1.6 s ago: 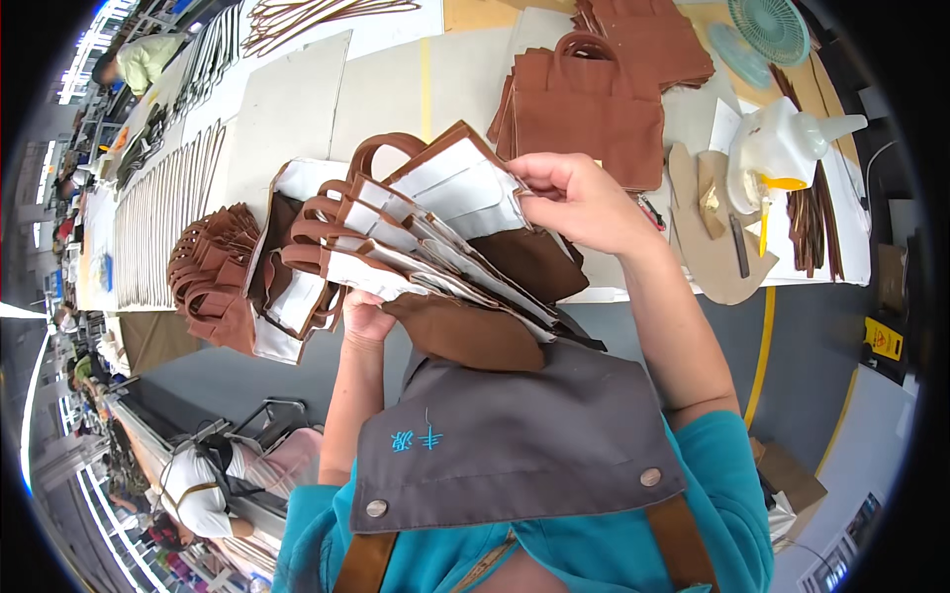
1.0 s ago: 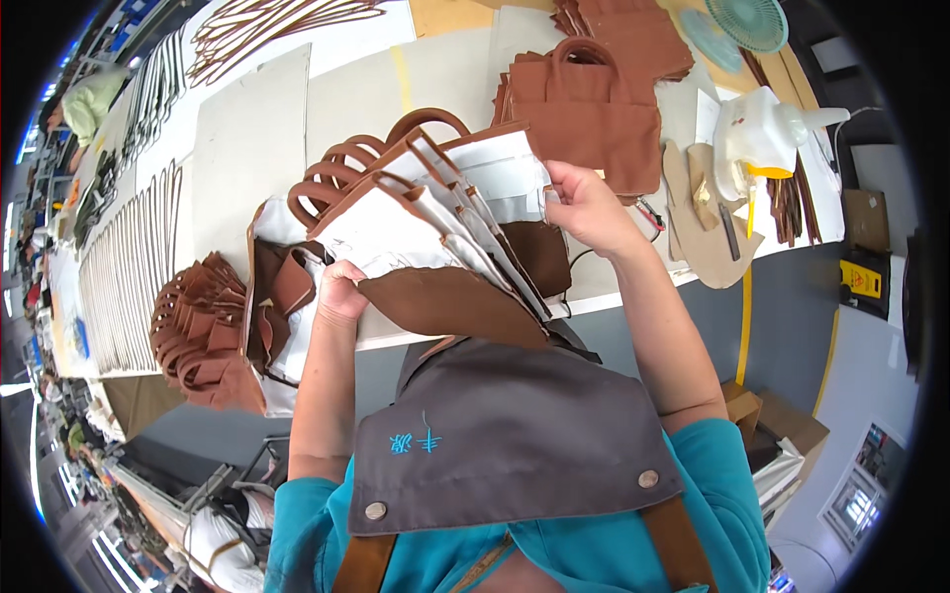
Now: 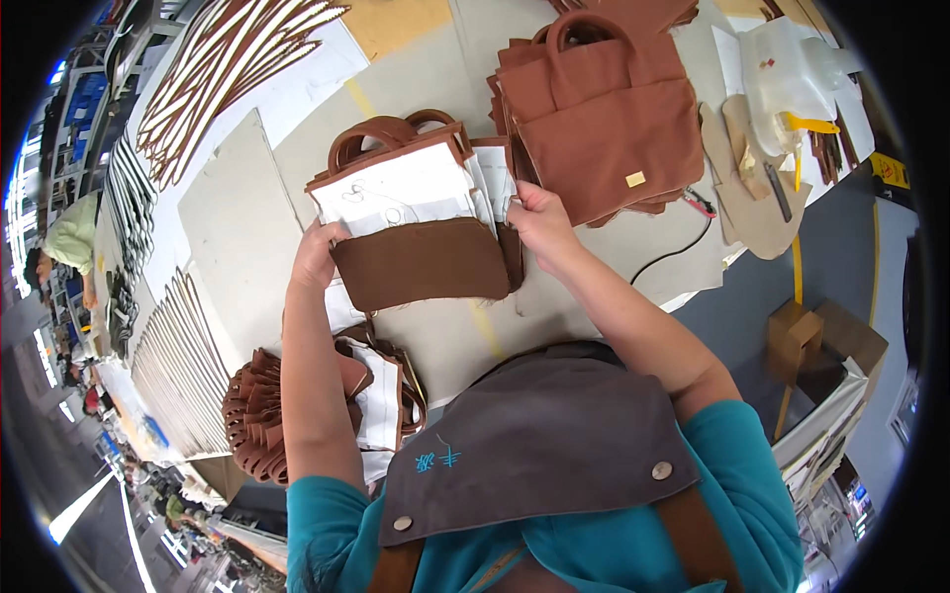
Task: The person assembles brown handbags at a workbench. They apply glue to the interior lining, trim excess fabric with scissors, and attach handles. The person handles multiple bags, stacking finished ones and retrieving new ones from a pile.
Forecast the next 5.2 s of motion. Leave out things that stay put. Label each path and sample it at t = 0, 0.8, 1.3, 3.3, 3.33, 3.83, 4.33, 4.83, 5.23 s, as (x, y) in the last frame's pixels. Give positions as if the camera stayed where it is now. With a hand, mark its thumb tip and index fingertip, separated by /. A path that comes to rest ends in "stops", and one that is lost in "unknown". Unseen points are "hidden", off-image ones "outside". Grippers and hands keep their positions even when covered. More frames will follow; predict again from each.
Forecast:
stack of white-lined bag panels: (416, 215) (427, 200) (431, 198) (394, 154) (400, 156) (423, 164) (434, 162) (419, 158) (379, 165)
yellow-handled glue brush: (797, 163) (797, 163) (797, 163) (797, 163) (797, 163) (797, 163) (797, 163) (792, 159) (791, 132)
left hand: (343, 230)/(346, 207) (459, 215)/(439, 228) (408, 219)/(400, 231) (406, 139)/(402, 144) (406, 137)/(403, 145) (424, 138)/(420, 148) (420, 137)/(416, 148) (424, 141)/(420, 151) (429, 148)/(426, 153)
right hand: (499, 206)/(486, 193) (489, 205)/(489, 206) (486, 191)/(479, 186) (422, 104)/(418, 96) (424, 104)/(421, 97) (685, 203)/(683, 217) (767, 193)/(758, 202) (802, 160)/(797, 168) (806, 145)/(788, 125)

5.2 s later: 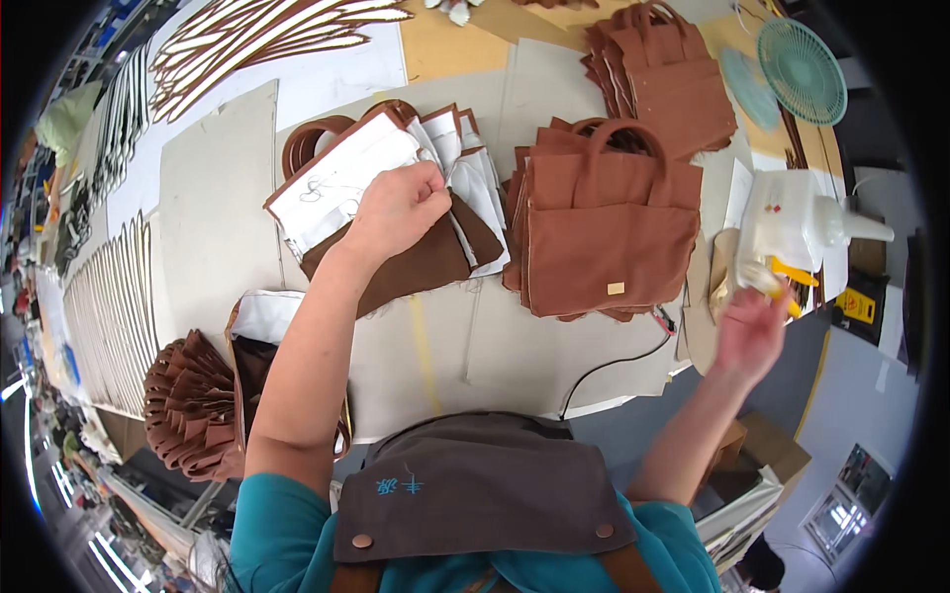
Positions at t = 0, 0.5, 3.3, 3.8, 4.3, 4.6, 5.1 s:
yellow-handled glue brush: (775, 291) (510, 198) (762, 283) (790, 301) (786, 266) (791, 268) (794, 277)
right hand: (784, 302)/(774, 282) (496, 195)/(498, 180) (769, 296)/(757, 293) (791, 297)/(791, 295) (781, 258)/(783, 262) (779, 253)/(781, 261) (796, 285)/(794, 282)

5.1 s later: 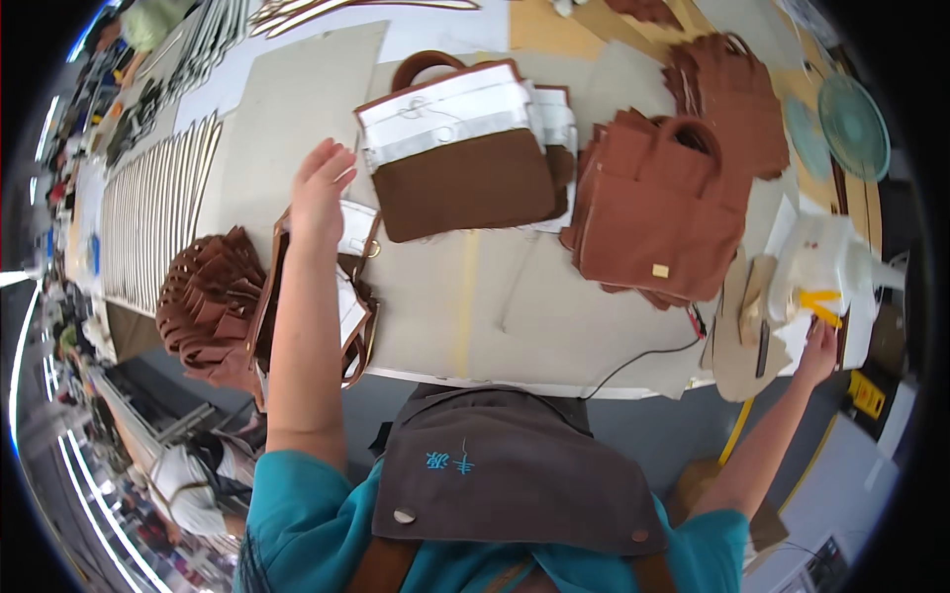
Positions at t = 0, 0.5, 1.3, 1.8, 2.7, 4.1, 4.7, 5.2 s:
stack of white-lined bag panels: (463, 153) (460, 152) (472, 102) (395, 58) stops
brown bag panel with handle and gold plate: (663, 219) (663, 219) (663, 219) (663, 219) (663, 219) (667, 231) (690, 220) (684, 205)
left hand: (344, 154)/(332, 141) (409, 173)/(401, 169) (417, 138)/(412, 114) (350, 159)/(346, 146) (403, 202)/(395, 191) (615, 220)/(612, 211) (637, 261)/(648, 230) (630, 237)/(637, 223)
right hand: (821, 320)/(820, 319) (566, 290)/(579, 247) (517, 179)/(522, 173) (493, 250)/(503, 258) (671, 303)/(665, 313) (715, 233)/(717, 239) (645, 227)/(654, 213) (645, 221)/(649, 209)

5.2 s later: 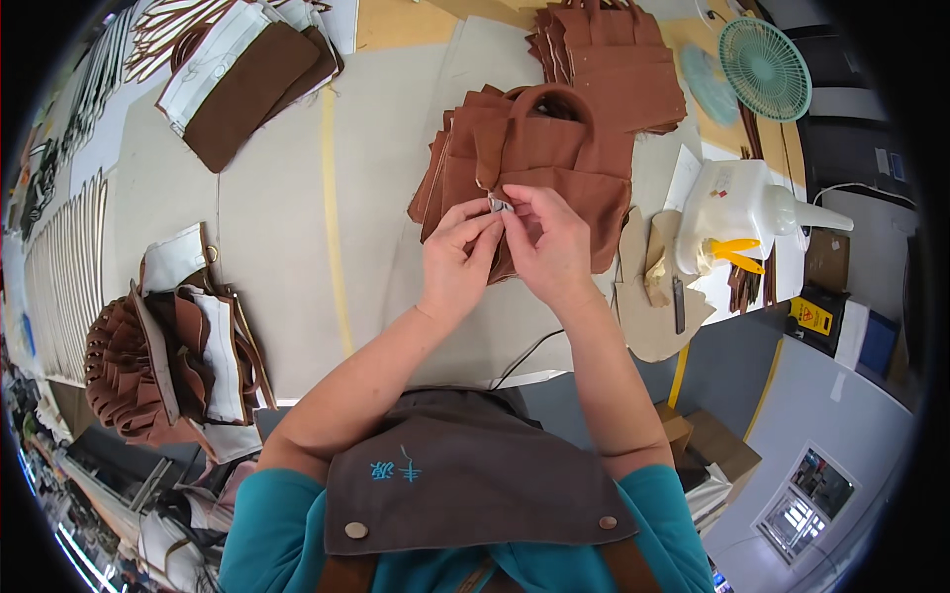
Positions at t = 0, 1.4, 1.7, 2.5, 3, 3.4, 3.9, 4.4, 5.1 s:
brown bag panel with handle and gold plate: (552, 185) (539, 208) (538, 208) (537, 215) (518, 204) (430, 212) (396, 311) (400, 316) (361, 304)
left hand: (496, 228)/(503, 212) (504, 194)/(495, 191) (506, 203)/(502, 193) (493, 186)/(478, 166) (483, 190)/(472, 173) (434, 216)/(449, 195) (309, 267)/(308, 260) (370, 300)/(352, 254) (373, 314)/(381, 286)
right hand: (510, 209)/(513, 196) (587, 187)/(602, 185) (555, 217)/(576, 226) (548, 271)/(586, 240) (513, 216)/(520, 217) (428, 291)/(439, 273) (455, 329)/(453, 322) (456, 342)/(460, 327) (396, 324)/(394, 306)

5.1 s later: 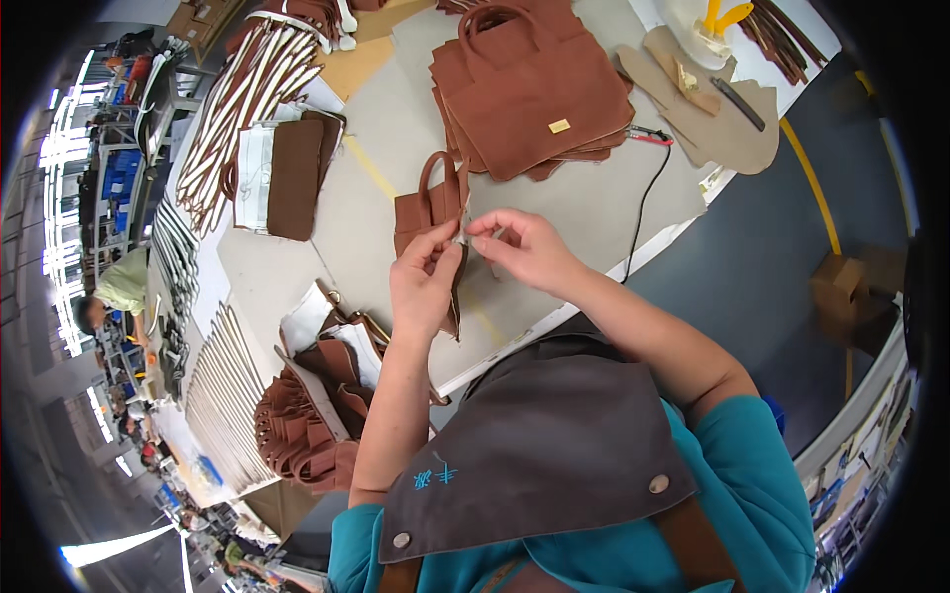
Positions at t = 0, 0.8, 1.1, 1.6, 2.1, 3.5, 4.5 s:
brown bag panel with handle and gold plate: (435, 237) (412, 276) (420, 275) (421, 268) (432, 255) (494, 253) (490, 250)
left hand: (458, 248)/(454, 224) (390, 264)/(388, 271) (400, 262)/(397, 267) (403, 253)/(398, 260) (438, 245)/(431, 252) (562, 257)/(544, 214) (418, 261)/(421, 260)
right hand: (478, 243)/(473, 233) (407, 251)/(411, 240) (412, 242)/(415, 226) (431, 231)/(429, 213) (455, 221)/(453, 204) (565, 204)/(570, 213) (558, 187)/(564, 199)

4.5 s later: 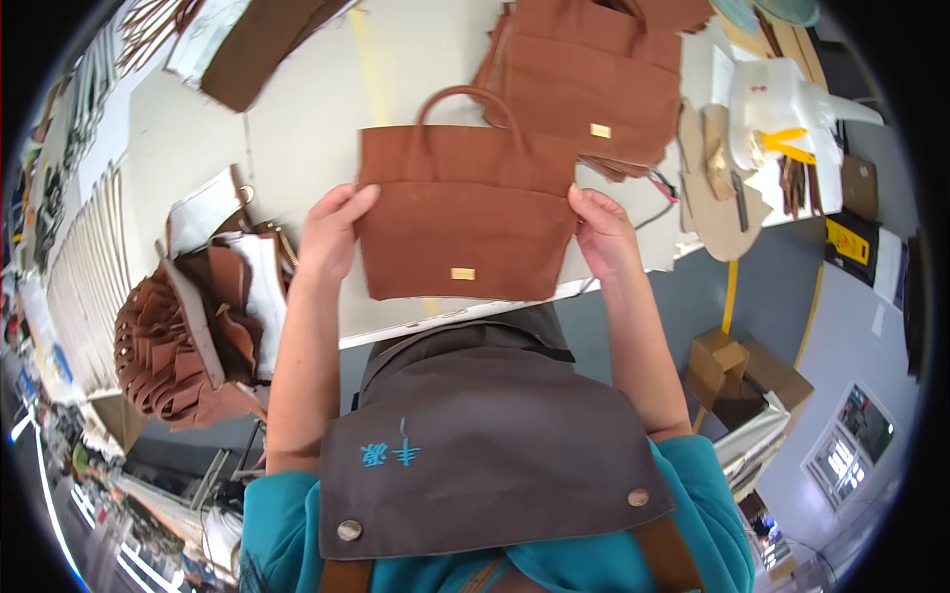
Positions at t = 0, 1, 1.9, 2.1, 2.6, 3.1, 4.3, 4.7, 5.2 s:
brown bag panel with handle and gold plate: (466, 215) (455, 223) (448, 223) (451, 222) (450, 221) (450, 221) (459, 219) (445, 224) (461, 218)
left hand: (372, 191)/(374, 190) (407, 195)/(398, 165) unknown
right hand: (572, 188)/(569, 202) (532, 208)/(526, 209) (513, 201)/(510, 206) (532, 200)/(523, 209) (524, 225)/(524, 218) (536, 211)/(531, 220) (543, 206)/(542, 219) (547, 194)/(526, 203) (555, 196)/(539, 194)

